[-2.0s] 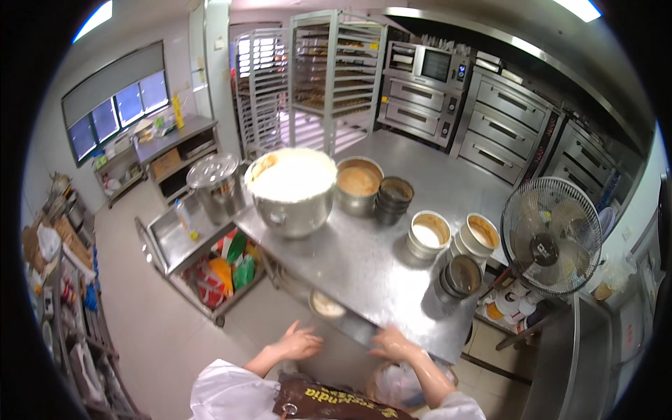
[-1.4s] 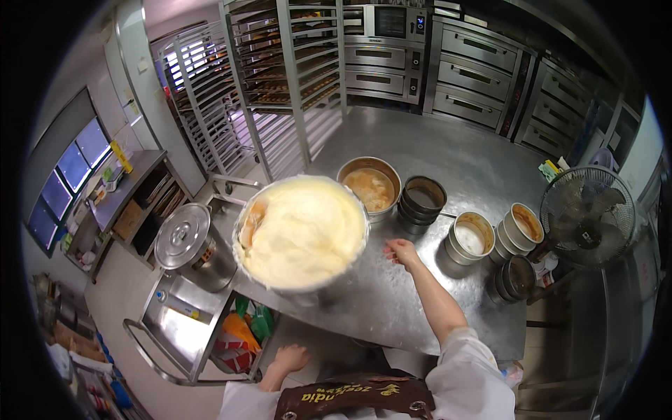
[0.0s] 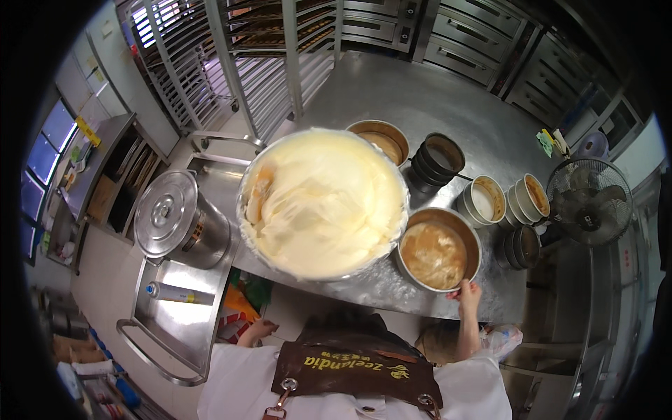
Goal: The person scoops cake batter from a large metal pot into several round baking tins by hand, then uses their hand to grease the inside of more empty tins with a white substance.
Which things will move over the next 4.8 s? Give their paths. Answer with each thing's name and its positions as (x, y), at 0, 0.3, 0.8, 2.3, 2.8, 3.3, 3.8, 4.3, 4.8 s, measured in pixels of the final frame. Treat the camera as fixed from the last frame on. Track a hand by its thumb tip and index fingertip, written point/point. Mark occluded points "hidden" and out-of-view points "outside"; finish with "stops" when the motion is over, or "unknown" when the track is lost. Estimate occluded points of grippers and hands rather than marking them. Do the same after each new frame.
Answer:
large metal pot of batter: (323, 206) (323, 206) (323, 206) (328, 206) (356, 221) (366, 220) (375, 221) stops
plastic dough scraper: (258, 193) (258, 193) (258, 193) (398, 188) (429, 198) (414, 235) (441, 246) (447, 245) (450, 249)
large round baking tin: (438, 250) (432, 270) stops
left hand: (278, 326)/(275, 329) (274, 305)/(275, 302) (253, 290)/(260, 286) (258, 210)/(257, 195) (282, 205)/(282, 194) (301, 197)/(303, 184) (311, 192)/(314, 180) (316, 189)/(319, 178) (318, 188)/(321, 177)
right hand: (463, 279)/(458, 284) (455, 294)/(457, 313) (421, 196)/(417, 193) (412, 178)/(412, 183) (444, 191)/(442, 192) (416, 222)/(405, 225) (437, 225)/(430, 229) (442, 223)/(437, 226) (448, 227)/(439, 235)

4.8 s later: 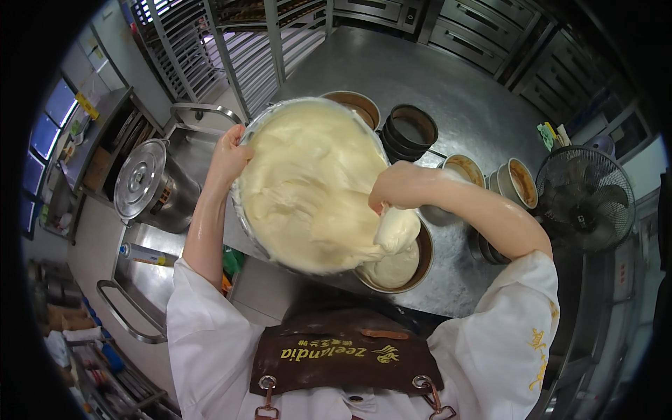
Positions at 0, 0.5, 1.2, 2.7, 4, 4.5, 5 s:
large metal pot of batter: (313, 186) (316, 186) (320, 184) (297, 171) (281, 172) stops
plastic dough scraper: (397, 227) (398, 239) (405, 230) (291, 177) stops
left hand: (252, 153)/(255, 142) (252, 151)/(250, 144) (254, 147)/(252, 142) (223, 157)/(222, 148) (235, 271)/(243, 274) (328, 281)/(331, 282) (344, 261)/(343, 264)
right hand: (391, 200)/(380, 209) (399, 218)/(391, 223) (418, 211)/(406, 213) (363, 215)/(352, 227) (389, 248)/(383, 237) (401, 272)/(396, 264) (374, 261)/(367, 250)

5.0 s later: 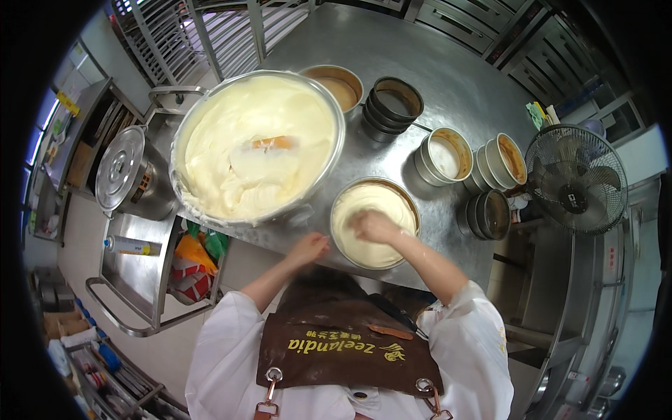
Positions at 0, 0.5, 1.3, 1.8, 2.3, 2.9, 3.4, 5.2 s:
large round baking tin: (375, 224) (375, 221) (392, 230) (392, 230) (449, 178) (457, 90) (444, 96) (444, 96)
left hand: (327, 238)/(327, 241) (336, 232)/(334, 232) (345, 229)/(339, 230) (351, 232)/(350, 229) (384, 198)/(385, 194) (433, 98)/(430, 98) (440, 103)/(435, 103) (300, 249)/(304, 252)
right hand: (358, 236)/(351, 226) (384, 216)/(382, 207) (416, 222)/(418, 216) (433, 217)/(430, 214) (546, 208)/(541, 206) (545, 244)/(542, 242) (537, 223)/(534, 222) (348, 124)/(336, 114)

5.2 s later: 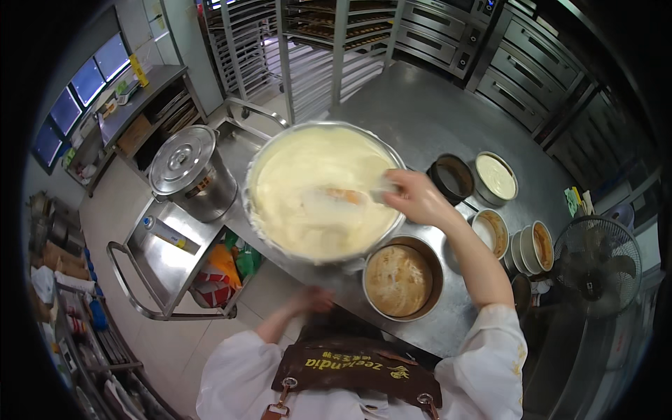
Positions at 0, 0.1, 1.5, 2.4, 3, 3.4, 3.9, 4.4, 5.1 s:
large metal pot of batter: (327, 193) (327, 193) (342, 209) (356, 215) (362, 215) (364, 217) (361, 213) (348, 203) (331, 202)
plastic dough scraper: (334, 203) (334, 203) (344, 232) (379, 223) (369, 249) (430, 272) (350, 227) (342, 207) (342, 207)
left hand: (335, 292)/(336, 296) (308, 282)/(311, 291) (287, 169)/(288, 161) (302, 168)/(303, 161) (311, 164)/(312, 157) (312, 165)/(312, 158) (312, 164)/(310, 157) (292, 164)/(291, 156) (252, 207)/(247, 201)
right hand: (416, 198)/(406, 186) (367, 194)/(364, 182) (360, 222)/(344, 230) (395, 212)/(378, 215) (383, 236)/(368, 238) (441, 253)/(426, 255) (380, 215)/(376, 198) (415, 205)/(417, 210) (411, 269)/(410, 263)

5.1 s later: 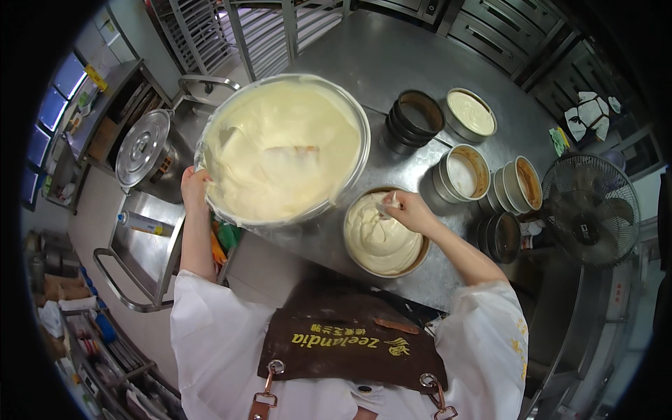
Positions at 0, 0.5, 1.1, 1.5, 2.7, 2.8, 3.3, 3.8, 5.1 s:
large round baking tin: (386, 232) (386, 232) (385, 231) (385, 231) (410, 237) (424, 235) (465, 89) (408, 63) (399, 74)
left hand: (209, 174)/(203, 170) (189, 210)/(196, 211) (343, 237)/(340, 244) (349, 242)/(345, 241) (371, 236)/(371, 235) (378, 233)/(380, 233) (432, 99)/(431, 100) (390, 70)/(386, 72) (499, 160)/(480, 159)
right hand: (382, 214)/(381, 208) (392, 252)/(386, 239) (398, 238)/(396, 232) (405, 240)/(402, 235) (470, 225)/(462, 225) (510, 230)/(503, 227) (543, 222)/(538, 215) (528, 227)/(525, 225) (534, 274)/(531, 266)

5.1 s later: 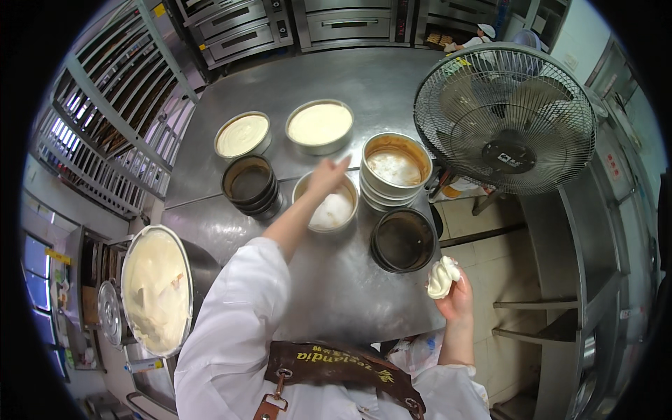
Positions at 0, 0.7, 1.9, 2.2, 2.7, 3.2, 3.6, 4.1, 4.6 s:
plastic dough scraper: (173, 286) (173, 286) (173, 286) (173, 286) (173, 286) (173, 286) (173, 286) (173, 294) (135, 278)
small silver baking tin: (327, 202) (304, 218) (300, 322) (299, 278) (264, 327) (279, 333) (272, 317) (255, 330) (255, 330)
left hand: (347, 162)/(333, 174) (291, 244)/(297, 239) (282, 296)/(282, 291) (278, 264)/(273, 265) (253, 318)/(251, 314) (277, 319)/(273, 317) (277, 311)/(272, 309) (149, 334)/(153, 329) (141, 311)/(137, 303)
right hand: (457, 265)/(446, 259) (411, 250)/(396, 253) (350, 234)/(345, 243) (389, 223)/(378, 228) (406, 245)/(394, 246) (377, 262)/(364, 265) (332, 263)/(321, 262) (177, 288)/(172, 280) (144, 274)/(137, 276)

